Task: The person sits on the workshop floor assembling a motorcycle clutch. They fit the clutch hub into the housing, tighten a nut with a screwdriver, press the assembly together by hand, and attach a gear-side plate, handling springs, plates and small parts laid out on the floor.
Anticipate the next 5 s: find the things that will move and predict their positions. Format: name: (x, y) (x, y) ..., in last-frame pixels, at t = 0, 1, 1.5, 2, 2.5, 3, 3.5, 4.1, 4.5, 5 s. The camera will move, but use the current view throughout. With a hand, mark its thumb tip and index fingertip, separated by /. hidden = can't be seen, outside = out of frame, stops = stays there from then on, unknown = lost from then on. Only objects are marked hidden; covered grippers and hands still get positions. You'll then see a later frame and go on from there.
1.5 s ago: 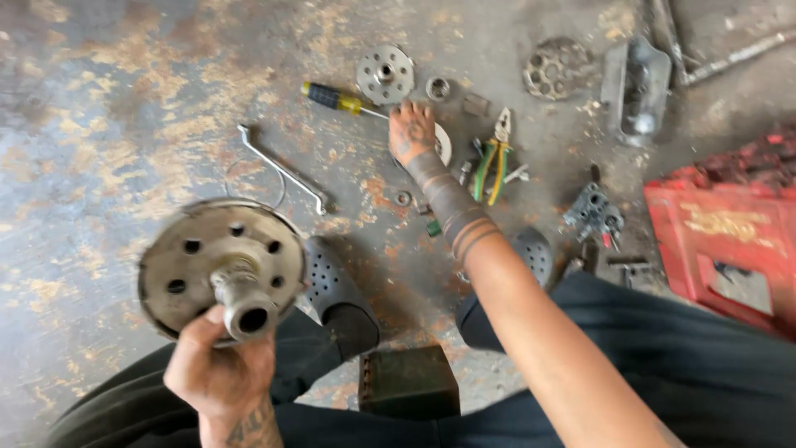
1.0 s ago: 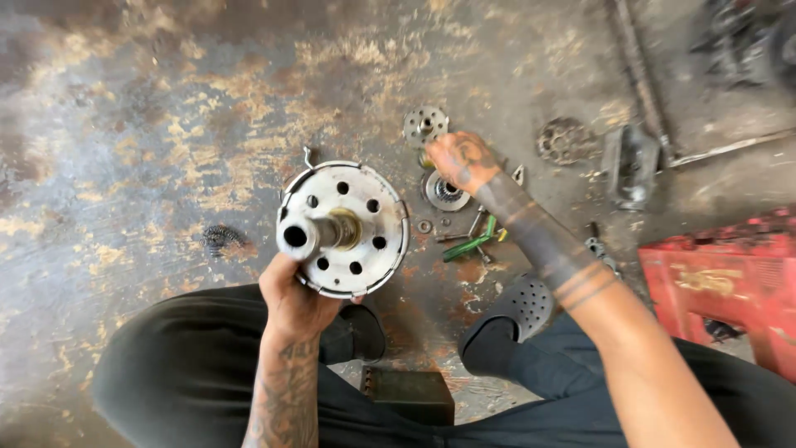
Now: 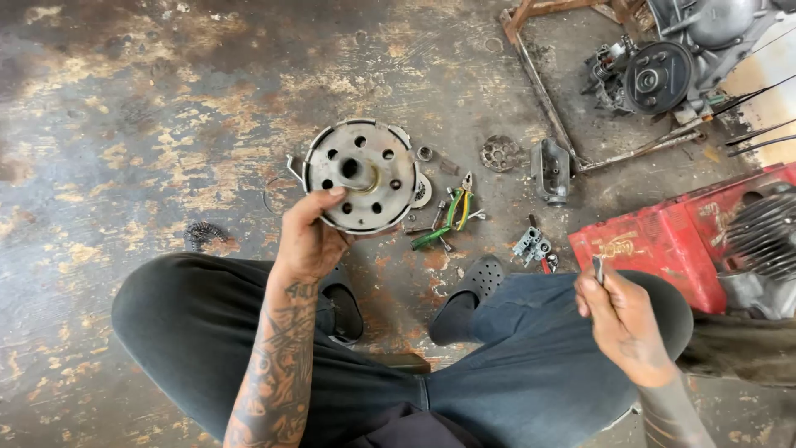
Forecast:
metal clutch housing with shaft: (361, 177) (386, 181) (382, 184) (387, 184) (389, 188) (341, 183) (346, 194) (354, 209) (376, 207) (400, 200)
yellow and black screwdriver: (601, 276) (457, 239) (475, 211) (471, 221) (447, 276) (559, 285) (517, 223) (507, 214) (498, 219) (482, 214)
left hand: (336, 195)/(356, 167) (385, 220)/(369, 164) (379, 219)/(367, 169) (379, 213)/(370, 172) (379, 216)/(375, 169) (322, 199)/(344, 188) (322, 206)/(367, 180) (328, 222)/(343, 200) (344, 216)/(368, 199) (375, 205)/(396, 204)
right hand: (584, 282)/(583, 299) (442, 179)/(434, 195) (420, 210)/(431, 192) (409, 210)/(425, 191) (426, 199)/(416, 233) (526, 275)/(530, 268) (512, 253)/(500, 196) (521, 239)/(493, 208) (516, 243)/(492, 215) (496, 239)/(477, 207)

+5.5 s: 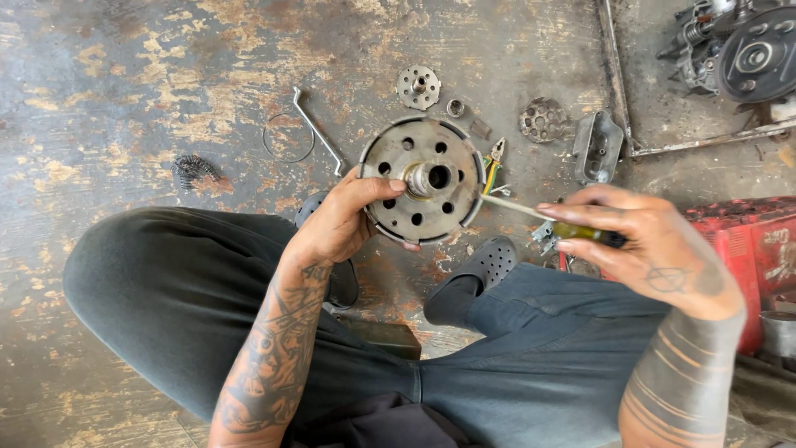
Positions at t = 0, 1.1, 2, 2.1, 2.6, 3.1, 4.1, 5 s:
metal clutch housing with shaft: (422, 180) (404, 146) (382, 124) (379, 121) (410, 137) (409, 129) (385, 127) (375, 127)
yellow and black screwdriver: (553, 223) (510, 216) (503, 227) (503, 224) (498, 226) (497, 221) (480, 235) (485, 232)
left hand: (392, 186)/(412, 169) (379, 175)/(408, 152) (363, 158)/(386, 125) (361, 156)/(385, 120) (394, 173)/(412, 143) (398, 169)/(407, 143) (327, 164)/(369, 126) (307, 161)/(360, 124)
right hand: (565, 254)/(542, 212) (516, 241)/(504, 203) (511, 252)/(499, 217) (511, 250)/(496, 213) (504, 251)/(490, 213) (496, 244)/(493, 210) (487, 262)/(476, 223) (490, 257)/(481, 222)

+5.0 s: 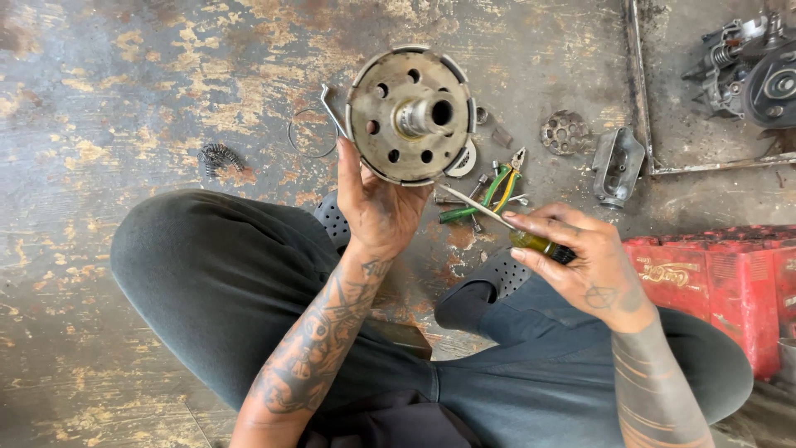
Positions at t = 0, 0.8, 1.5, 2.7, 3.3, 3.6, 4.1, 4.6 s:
metal clutch housing with shaft: (410, 117) (501, 147) (447, 116) (480, 144) (482, 146) (468, 142) (463, 135) (468, 134)
yellow and black screwdriver: (512, 229) (572, 162) (555, 241) (524, 234) (505, 236) (514, 233) (517, 233) (551, 167)
left hand: (341, 147)/(395, 114) (464, 182)/(473, 120) (413, 130)/(411, 88) (447, 151)/(449, 119) (446, 138)/(429, 111) (432, 140)/(431, 120) (423, 136)/(426, 127) (445, 162)/(448, 136)
right hand: (516, 255)/(509, 219) (539, 178)/(542, 161) (556, 273)/(539, 221) (522, 255)/(512, 216) (498, 251)/(490, 212) (508, 255)/(502, 216) (513, 255)/(506, 215) (540, 177)/(528, 158)

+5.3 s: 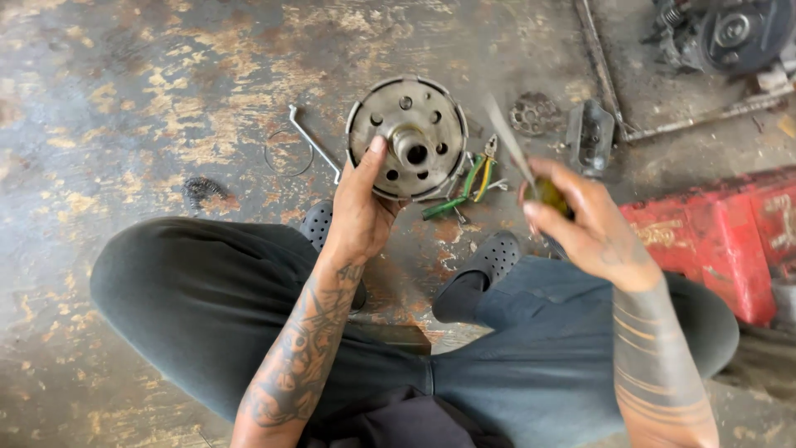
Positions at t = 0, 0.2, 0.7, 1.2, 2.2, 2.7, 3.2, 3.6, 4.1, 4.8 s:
metal clutch housing with shaft: (405, 138) (378, 114) (372, 118) (411, 147) (423, 157) (412, 134) (399, 131) (449, 141) (466, 174) (377, 132)
yellow and black screwdriver: (531, 184) (509, 222) (499, 219) (499, 231) (473, 234) (531, 236) (545, 190) (515, 159) (556, 142) (510, 216)
left hand: (374, 146)/(386, 131) (351, 136)/(377, 119) (343, 145)/(371, 124) (377, 151)/(400, 139) (392, 150)/(403, 138) (360, 147)/(398, 130) (327, 151)/(374, 123) (393, 165)/(440, 131) (437, 172)/(438, 147) (340, 158)/(343, 130)
right hand: (522, 212)/(518, 168) (510, 253)/(490, 200) (500, 248)/(485, 197) (505, 257)/(481, 216) (473, 249)/(454, 218) (539, 264)/(513, 224) (530, 213)/(521, 182) (486, 170)/(485, 163) (526, 154)/(522, 137) (512, 247)/(496, 201)

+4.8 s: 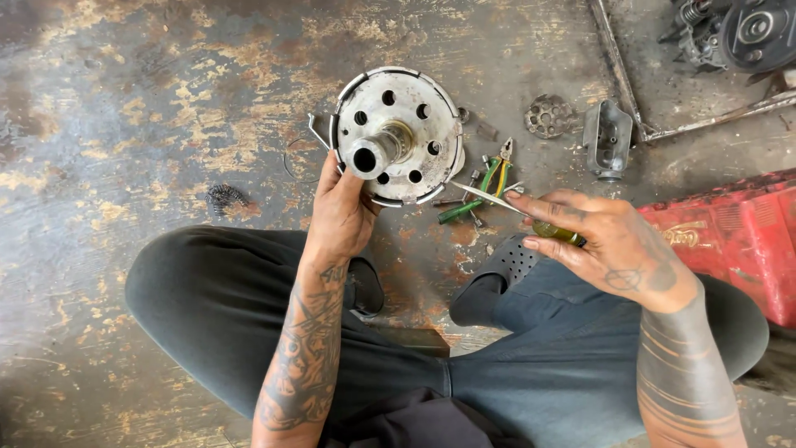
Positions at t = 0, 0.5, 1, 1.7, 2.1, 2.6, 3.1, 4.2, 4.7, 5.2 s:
metal clutch housing with shaft: (397, 137) (430, 146) (394, 129) (415, 130) (423, 131) (383, 122) (395, 129) (399, 130) (398, 141) (426, 163)
yellow and black screwdriver: (529, 219) (510, 213) (543, 220) (494, 216) (472, 223) (477, 202) (467, 219) hidden (438, 247) (438, 247)
left hand: (360, 162)/(363, 135) (393, 158)/(387, 126) (363, 148)/(354, 118) (387, 160)/(372, 126) (394, 161)/(378, 131) (360, 156)/(354, 130) (380, 163)/(366, 140) (383, 168)/(357, 117) (394, 170)/(374, 132) (418, 204)/(391, 144)
right hand: (531, 250)/(515, 204) (498, 233)/(492, 186) (537, 241)/(519, 199) (487, 237)/(474, 192) (454, 231)/(457, 184) (466, 220)/(463, 184) (448, 240)/(447, 193) (458, 238)/(460, 228) (492, 139)/(478, 130) (461, 195)/(468, 177)

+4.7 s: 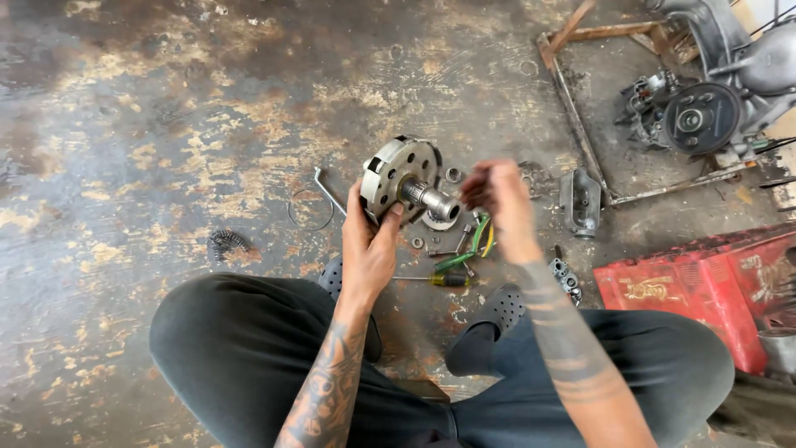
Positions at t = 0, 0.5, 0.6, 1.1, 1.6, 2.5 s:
metal clutch housing with shaft: (403, 183) (424, 202) (445, 204) (443, 263) (458, 232) (451, 319)
left hand: (399, 208)/(382, 175) (422, 237)/(399, 185) (407, 233)/(376, 176) (424, 245)/(450, 203) (444, 219)/(455, 183) (462, 299)/(508, 294)
right hand: (481, 182)/(467, 175) (452, 232)/(458, 216) (462, 232)/(475, 225) (473, 266)/(472, 260) (490, 240)/(490, 233) (444, 380)/(453, 379)

